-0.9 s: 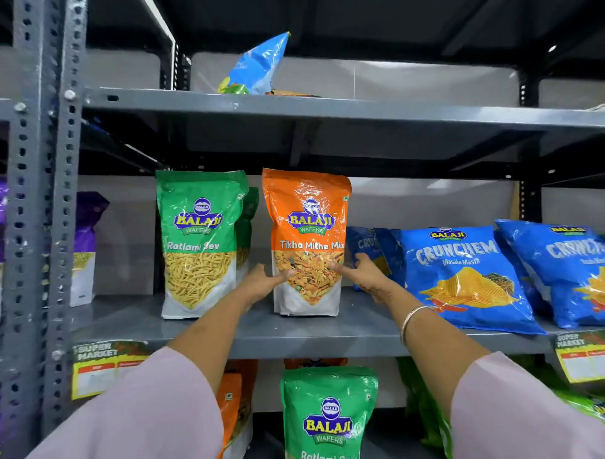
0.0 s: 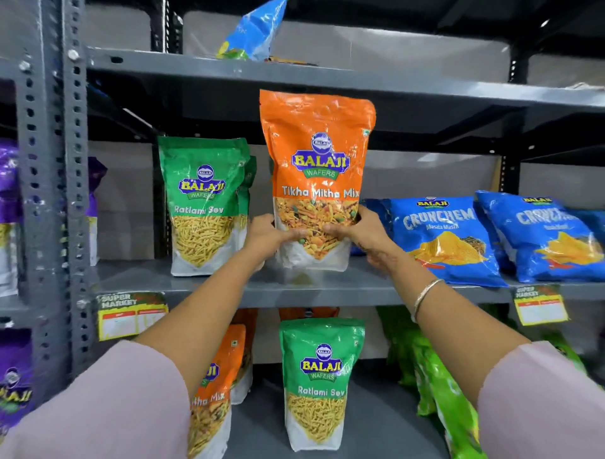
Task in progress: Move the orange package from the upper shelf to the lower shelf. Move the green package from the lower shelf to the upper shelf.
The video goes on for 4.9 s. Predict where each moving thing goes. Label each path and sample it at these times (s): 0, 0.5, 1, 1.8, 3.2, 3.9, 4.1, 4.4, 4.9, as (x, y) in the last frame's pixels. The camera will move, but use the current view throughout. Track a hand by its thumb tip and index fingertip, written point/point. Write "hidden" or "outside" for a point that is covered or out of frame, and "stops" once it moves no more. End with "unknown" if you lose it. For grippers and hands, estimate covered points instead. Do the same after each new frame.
orange Tikha Mitha Mix pouch: (317, 182) (391, 250) (412, 377) (397, 371) stops
green Ratlami Sev pouch: (320, 382) (320, 382) (320, 382) (320, 382) (290, 378) (324, 246) (326, 174) (317, 175) (316, 210)
left hand: (309, 232)/(294, 225) (378, 327)/(355, 305) (409, 440)/(382, 410) (395, 426)/(368, 403) (283, 445)/(268, 418) (312, 341)/(298, 315) (319, 256)/(299, 247) (316, 227)/(282, 220) (314, 252)/(298, 247)
right hand: (321, 230)/(334, 213) (398, 325)/(413, 287) (424, 439)/(434, 399) (411, 426)/(417, 396) (296, 448)/(310, 412) (334, 344)/(342, 309) (337, 259)/(344, 236) (333, 231)/(336, 218) (325, 254)/(330, 246)

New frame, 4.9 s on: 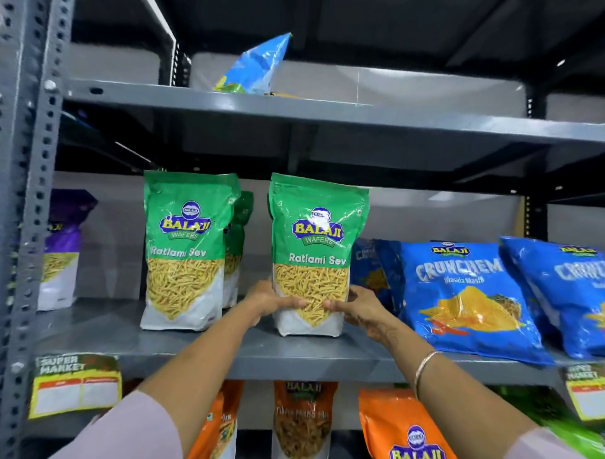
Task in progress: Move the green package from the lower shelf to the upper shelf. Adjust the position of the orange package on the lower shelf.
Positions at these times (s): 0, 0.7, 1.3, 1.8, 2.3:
orange Tikha Mitha Mix pouch: (408, 440) (408, 440) (408, 440) outside outside
left hand: (309, 306)/(292, 296) (290, 333)/(262, 291) outside outside outside
right hand: (323, 308)/(329, 297) (381, 324)/(402, 301) outside outside outside

